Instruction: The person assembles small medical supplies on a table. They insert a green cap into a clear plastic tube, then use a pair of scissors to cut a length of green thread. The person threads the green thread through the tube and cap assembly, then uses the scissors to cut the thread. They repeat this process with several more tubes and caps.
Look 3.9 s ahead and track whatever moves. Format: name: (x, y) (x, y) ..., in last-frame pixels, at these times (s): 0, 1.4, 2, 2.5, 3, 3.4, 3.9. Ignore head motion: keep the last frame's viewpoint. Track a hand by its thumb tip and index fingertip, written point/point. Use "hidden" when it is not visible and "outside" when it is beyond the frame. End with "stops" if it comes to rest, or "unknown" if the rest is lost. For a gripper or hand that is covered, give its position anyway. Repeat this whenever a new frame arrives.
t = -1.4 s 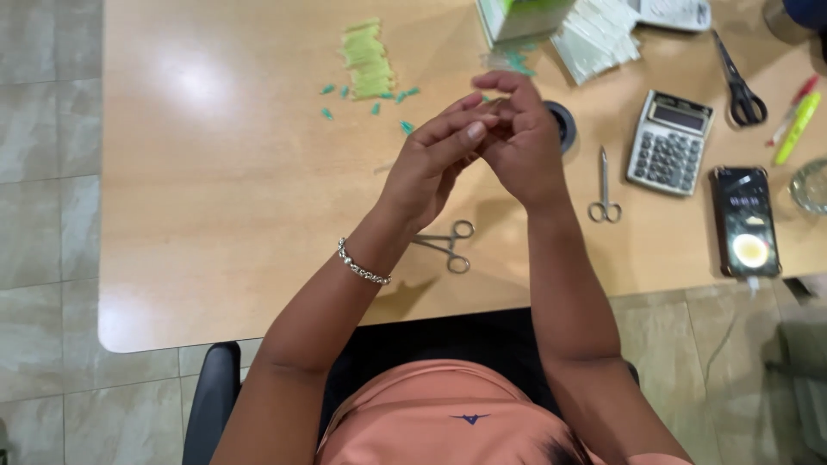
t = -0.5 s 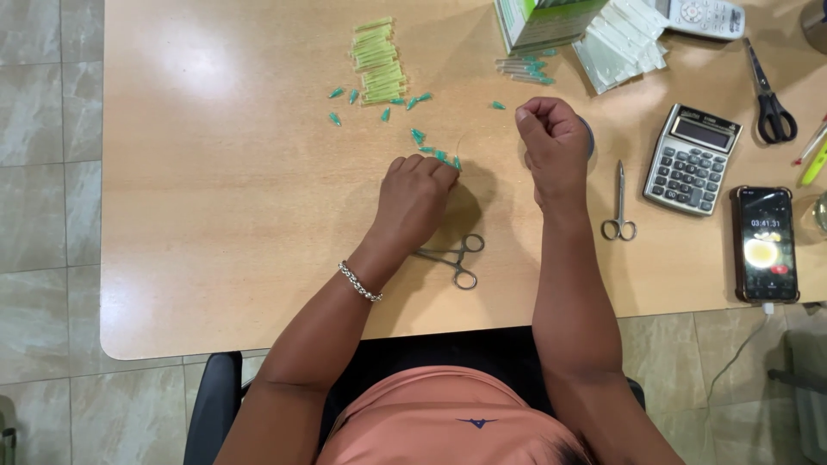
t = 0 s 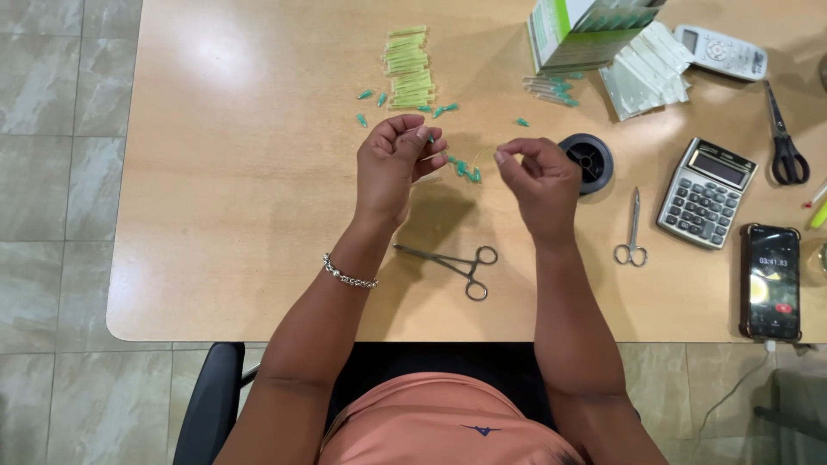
length of thin green thread: (483, 150) (460, 165) stops
right hand: (493, 155)/(501, 149) (467, 167)/(471, 169) (467, 168)/(470, 170) (472, 166)/(474, 169) stops

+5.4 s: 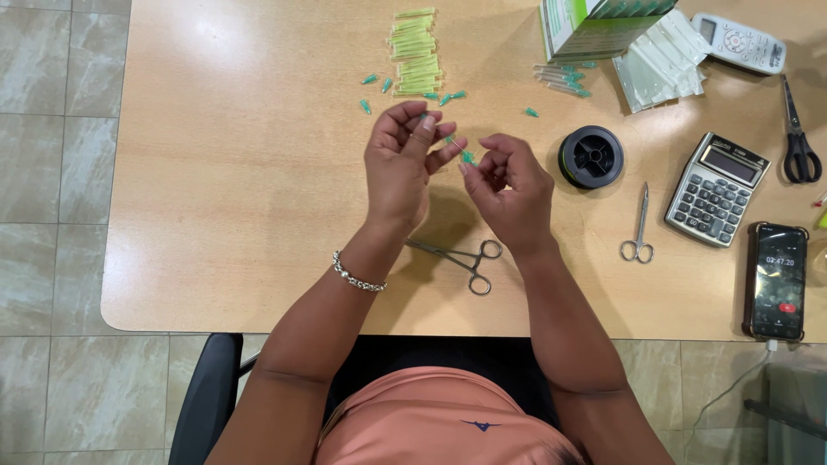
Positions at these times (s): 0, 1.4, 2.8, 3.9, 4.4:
needle with green hub: (430, 121) hidden (482, 164) stops
left hand: (428, 119)/(425, 108) (487, 167)/(462, 117) (487, 171)/(476, 149) stops
right hand: (469, 159)/(484, 145) (487, 151)/(486, 143) (490, 152)/(492, 155) (531, 126)/(524, 126) (523, 131)/(514, 129)

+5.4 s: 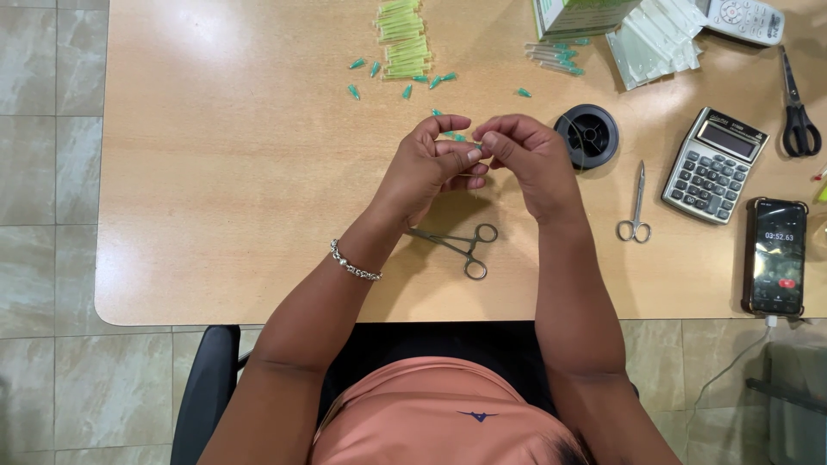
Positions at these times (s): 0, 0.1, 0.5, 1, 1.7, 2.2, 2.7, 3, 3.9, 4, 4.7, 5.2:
steel locking forceps: (451, 242) (451, 242) (451, 242) (451, 242) (451, 242) (443, 248) (441, 248) (445, 249) (451, 164) (453, 161) stops
needle with green hub: (479, 147) (480, 147) (480, 148) (481, 149) (465, 137) (449, 118) (448, 114) (447, 115) (439, 111) (441, 112) (446, 105) (447, 107)
length of thin green thread: (486, 146) (485, 146) (486, 147) (487, 148) hidden hidden (482, 99) (476, 97) (462, 90) (460, 89) hidden hidden
left hand: (477, 154)/(466, 127) (476, 153)/(465, 126) (479, 155)/(467, 127) (479, 155)/(468, 127) (462, 142)/(454, 120) (439, 114)/(440, 99) (439, 115)/(433, 104) (438, 117)/(432, 108) (430, 112)/(423, 105) (433, 115)/(426, 108) (436, 109)/(441, 111) (441, 110)/(443, 114)
right hand: (486, 133)/(485, 130) (487, 132)/(487, 134) (490, 129)/(487, 136) (487, 130)/(485, 138) (487, 133)/(477, 132) (472, 266)/(475, 227) (475, 278)/(469, 240) (481, 277)/(484, 247) (430, 210)/(440, 196) (431, 206)/(446, 200) (430, 201)/(450, 196) (434, 200)/(453, 196)

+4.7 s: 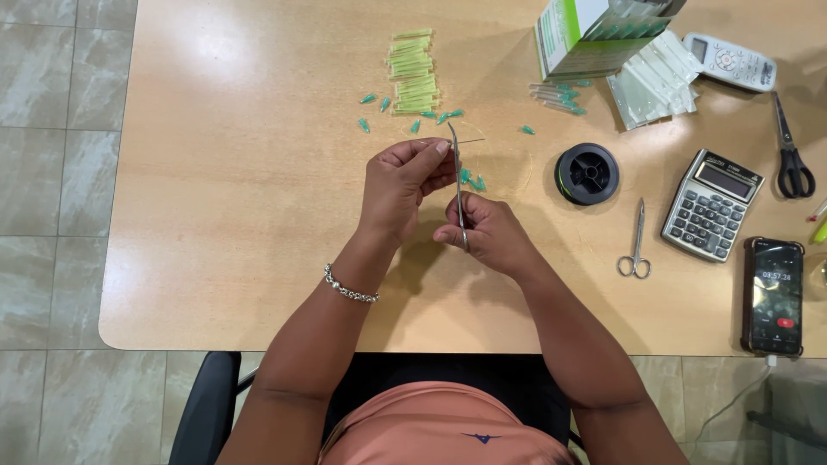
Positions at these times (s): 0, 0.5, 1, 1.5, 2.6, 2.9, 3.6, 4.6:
steel locking forceps: (459, 191) (462, 191) (461, 192) (462, 190) (469, 197) (476, 245) (449, 264) (452, 263)
needle with green hub: (452, 143) (453, 145) (452, 145) (451, 142) (455, 149) (424, 122) (465, 151) (481, 175)
left hand: (443, 146)/(447, 149) (447, 148)/(449, 151) (445, 148)/(449, 150) (443, 145)/(447, 149) (452, 149)/(455, 153) (418, 126)/(428, 126) (449, 152)/(462, 154) (475, 172)/(477, 178)
right hand: (434, 233)/(454, 228) (438, 232)/(457, 228) (437, 232)/(457, 229) (439, 229)/(456, 229) (457, 251)/(451, 238) (469, 296)/(482, 232) (478, 234)/(479, 223) (504, 163)/(505, 168)

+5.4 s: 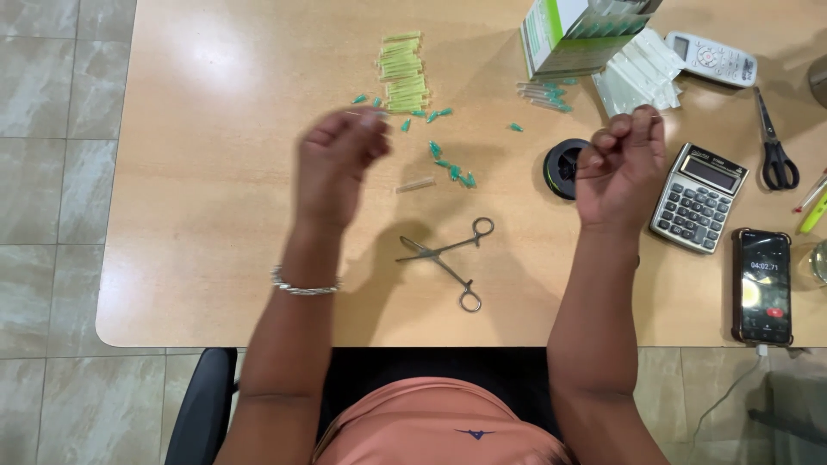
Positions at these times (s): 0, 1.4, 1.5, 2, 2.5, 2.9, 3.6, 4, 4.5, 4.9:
steel locking forceps: (446, 258) (446, 258) (446, 258) (446, 258) (446, 258) (446, 258) (445, 267) (467, 265) (472, 198) (469, 192)
length of thin green thread: hidden hidden hidden (470, 131) (462, 137) (459, 144) (470, 107) (455, 125) hidden hidden
left hand: (373, 118)/(375, 118) (434, 169)/(448, 153) (472, 194)/(482, 189) (457, 194)/(459, 192) (460, 170)/(460, 163) (459, 175)/(459, 169) (454, 174)/(457, 164) (454, 171)/(450, 162) (454, 173)/(445, 163) (460, 176)/(451, 165)
right hand: (646, 116)/(641, 117) (486, 156)/(493, 157) (474, 171)/(482, 168) (464, 194)/(477, 185) (482, 157)/(483, 160) (473, 161)/(474, 165) (475, 297)/(470, 250) (498, 293)/(497, 265) (520, 234)/(451, 234) (532, 231)/(456, 237)

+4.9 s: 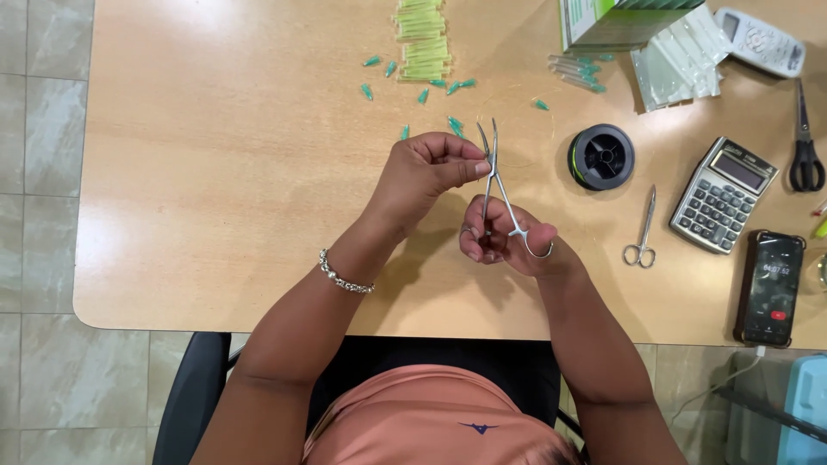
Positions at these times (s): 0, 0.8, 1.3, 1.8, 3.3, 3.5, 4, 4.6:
right hand: (566, 236)/(475, 230) (567, 236)/(491, 241) (558, 233)/(494, 238) (504, 231)/(494, 242) (568, 220)/(485, 239) (564, 221)/(486, 241) (552, 220)/(492, 241) (540, 220)/(498, 244)

